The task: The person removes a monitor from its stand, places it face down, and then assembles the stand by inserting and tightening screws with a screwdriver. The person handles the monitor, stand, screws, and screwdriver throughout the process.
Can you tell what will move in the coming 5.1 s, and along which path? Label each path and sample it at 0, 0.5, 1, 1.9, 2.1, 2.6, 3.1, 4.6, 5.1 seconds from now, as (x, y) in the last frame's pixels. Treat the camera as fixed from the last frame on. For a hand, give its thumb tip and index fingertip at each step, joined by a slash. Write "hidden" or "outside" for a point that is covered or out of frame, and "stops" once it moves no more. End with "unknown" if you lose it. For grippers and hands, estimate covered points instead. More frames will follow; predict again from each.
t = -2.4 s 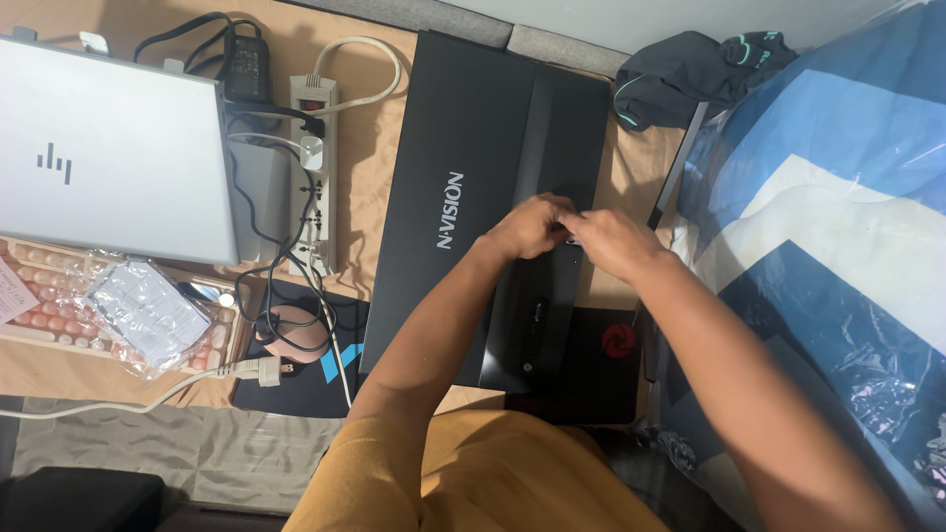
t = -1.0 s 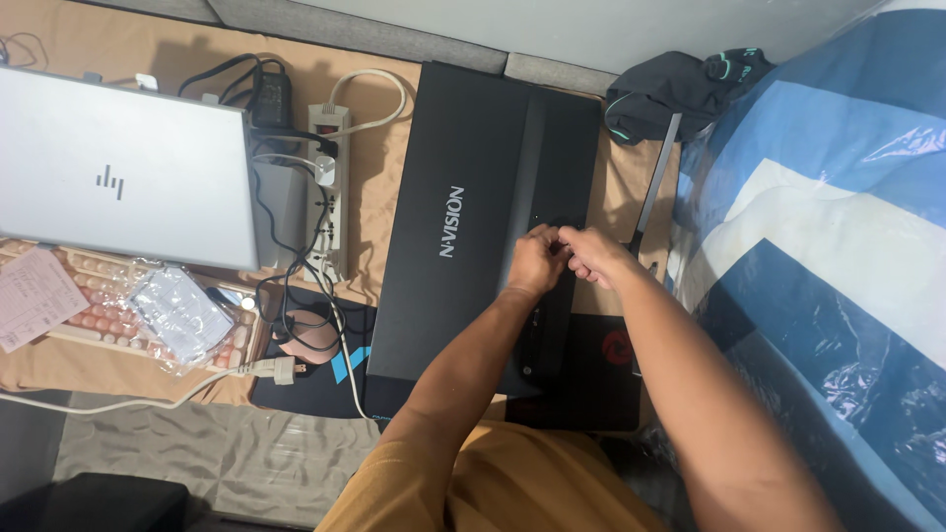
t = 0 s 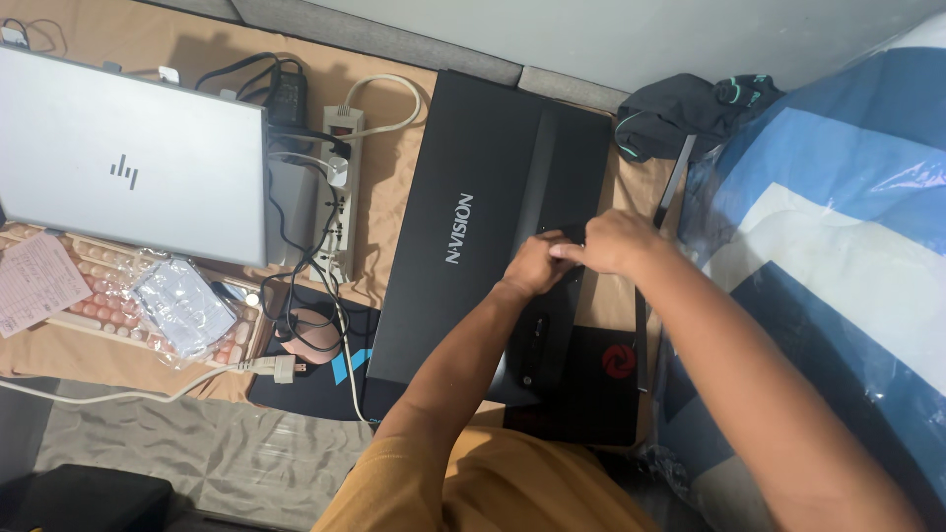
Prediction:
V-shaped monitor stand: (658, 220) (658, 220) (658, 220) (658, 220) (658, 220) (658, 220) (658, 220) (658, 220) (653, 273)
small silver screwdriver: hidden hidden (572, 250) (575, 247) (575, 247) (579, 250) (582, 254) hidden (527, 282)
left hand: (571, 263)/(577, 253) (576, 263)/(585, 250) (577, 255)/(570, 249) (576, 251)/(575, 239) (574, 255)/(572, 244) (582, 255)/(576, 237) (573, 258)/(577, 241) (581, 256)/(575, 246) (516, 278)/(505, 279)
right hand: (558, 252)/(608, 262) (585, 254)/(570, 248) (563, 252)/(576, 248) (565, 242)/(601, 269) (563, 248)/(588, 276) (569, 250)/(580, 254) (578, 267)/(574, 249) (571, 411)/(571, 406) (589, 253)/(577, 263)

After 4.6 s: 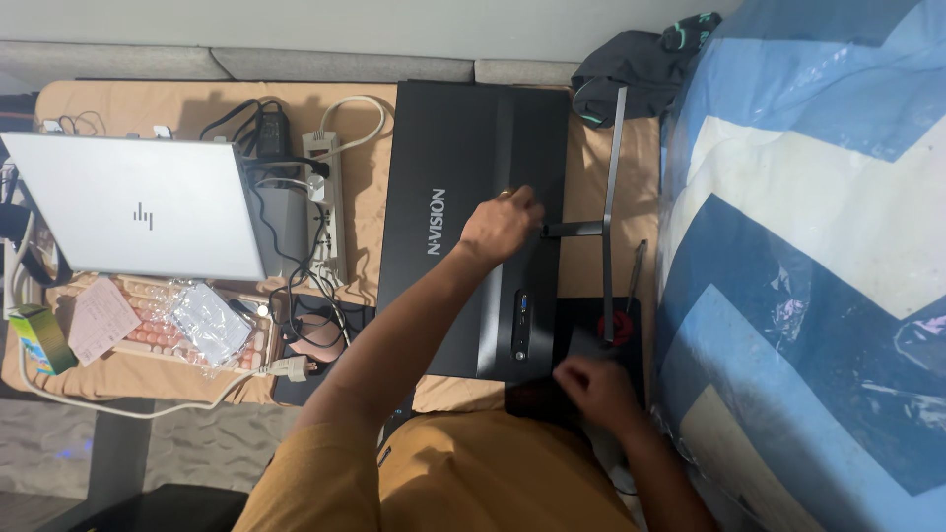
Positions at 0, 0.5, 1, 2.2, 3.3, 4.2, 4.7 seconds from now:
V-shaped monitor stand: (603, 226) (597, 225) (584, 224) (593, 227) stops
left hand: (537, 222)/(532, 215) (474, 253)/(469, 257) (488, 236)/(475, 237) (537, 221)/(524, 224) (541, 218)/(534, 225) (526, 215)/(518, 215) (528, 217)/(518, 223)
right hand: (558, 374)/(559, 370) (561, 221)/(553, 234) (555, 224)/(550, 236) stops

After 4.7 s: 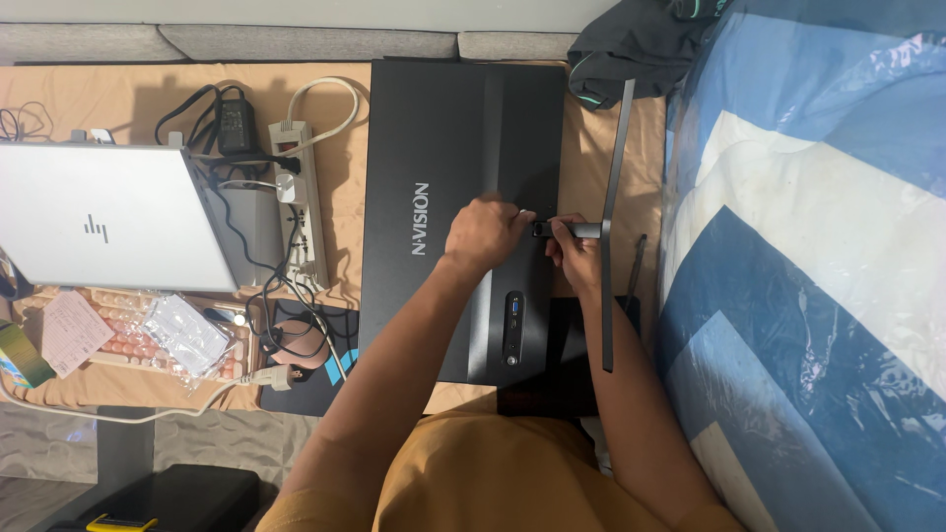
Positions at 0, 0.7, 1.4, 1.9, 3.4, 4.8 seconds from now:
small silver screwdriver: hidden (519, 220) (509, 230) (535, 224) (543, 221) (534, 216)
left hand: (526, 213)/(516, 219) (517, 204)/(504, 216) (512, 232)/(507, 224) (535, 229)/(524, 230) (543, 222)/(530, 221) (532, 218)/(521, 223)

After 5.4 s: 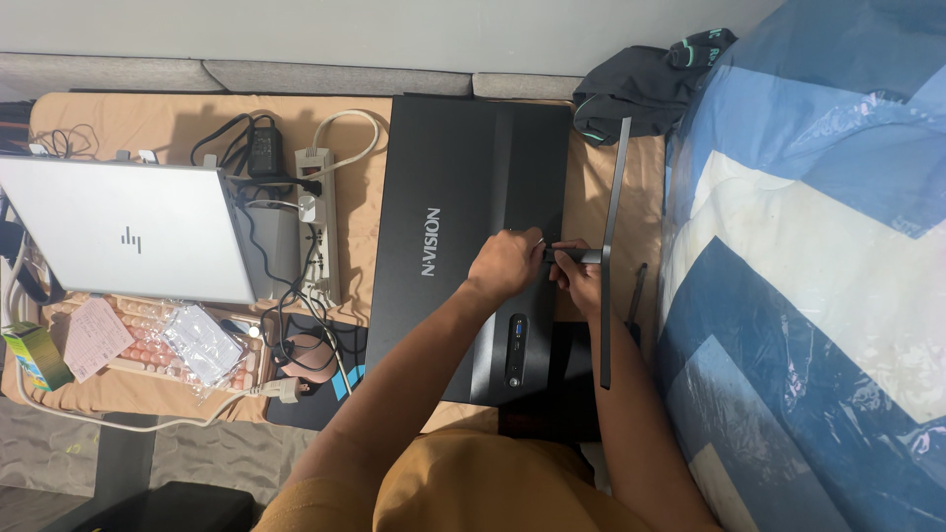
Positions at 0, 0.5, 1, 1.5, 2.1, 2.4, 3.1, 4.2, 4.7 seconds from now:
V-shaped monitor stand: (602, 256) (600, 256) (601, 253) (602, 256) (604, 255) (605, 255) (622, 249) (535, 342) (514, 418)
small silver screwdriver: hidden hidden hidden (541, 239) (539, 235) (525, 246) (492, 273) hidden hidden
left hand: (540, 246)/(531, 250) (542, 247)/(537, 242) (537, 238)/(536, 238) (541, 240)/(541, 241) (539, 237)/(529, 236) (544, 235)/(544, 232) (476, 250)/(475, 254) (435, 303)/(451, 314) (453, 341)/(464, 352)
right hand: (558, 253)/(554, 249) (556, 252)/(552, 249) (559, 251)/(555, 246) (558, 252)/(554, 247) (559, 253)/(555, 247) (559, 253)/(556, 246) (573, 242)/(564, 240) (471, 317)/(469, 291) (453, 403)/(484, 344)

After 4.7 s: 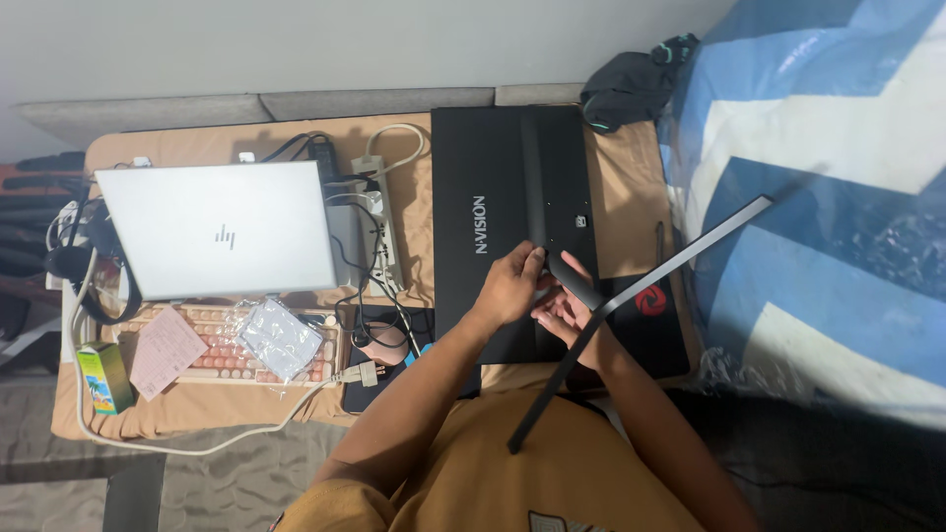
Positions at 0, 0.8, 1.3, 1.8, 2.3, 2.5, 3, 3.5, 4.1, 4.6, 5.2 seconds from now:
V-shaped monitor stand: (600, 309) (536, 376) (518, 365) (542, 292) (544, 249) (522, 240) (482, 242) (528, 216) (548, 196) (583, 181) (588, 209)
left hand: (539, 251)/(544, 267) (587, 305)/(586, 314) (572, 307)/(576, 322) (539, 298)/(555, 276) (560, 252)/(553, 241) (534, 238)/(536, 239) (491, 239)/(498, 236) (543, 217)/(541, 213) (559, 201)/(560, 190) (584, 186)/(582, 179) (585, 207)/(581, 211)
right hand: (541, 315)/(562, 255) (560, 380)/(552, 354) (551, 354)/(529, 344) (551, 304)/(543, 278) (561, 264)/(550, 235) (597, 240)/(593, 226) (556, 249)/(544, 230) (598, 259)/(600, 238) (622, 258)/(619, 248) (610, 193)/(626, 166) (592, 218)/(595, 200)

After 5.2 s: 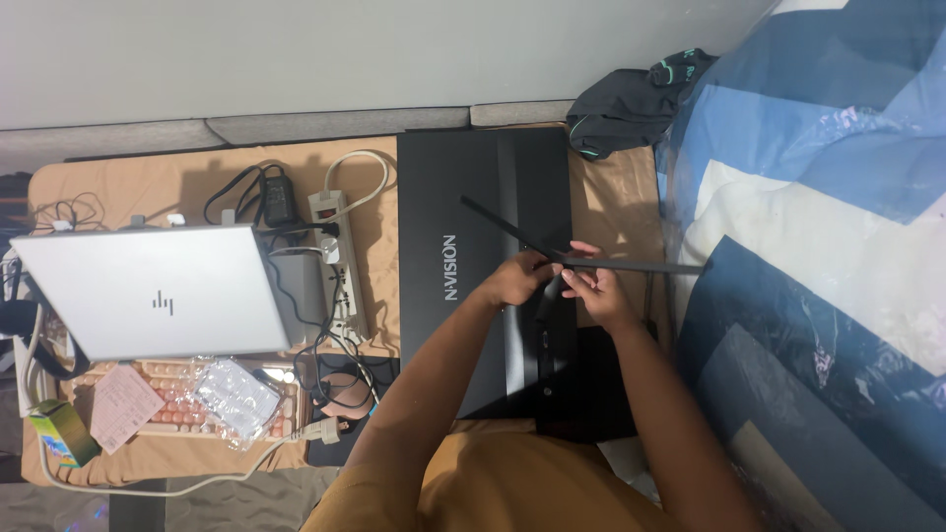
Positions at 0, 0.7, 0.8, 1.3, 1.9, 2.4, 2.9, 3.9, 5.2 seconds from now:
V-shaped monitor stand: (563, 263) (538, 300) (528, 310) (452, 336) (453, 380) (488, 411) (632, 384) (638, 302) (618, 268)
small silver screwdriver: hidden (530, 368) (522, 376) (456, 397) (447, 436) (460, 476) hidden hidden hidden
left hand: (558, 267)/(556, 265) (538, 304)/(543, 308) (528, 309)/(530, 314) (448, 331)/(455, 342) (448, 367)/(453, 385) (475, 394)/(491, 408) (442, 289)/(432, 269) (398, 294)/(392, 291) (536, 290)/(532, 271)
right hand: (568, 274)/(573, 249) (574, 329)/(571, 311) (565, 337)/(565, 319) (528, 340)/(501, 326) (496, 343)/(482, 331) (473, 445)/(471, 407) (615, 411)/(605, 360) (595, 315)/(571, 279) (586, 277)/(583, 261)

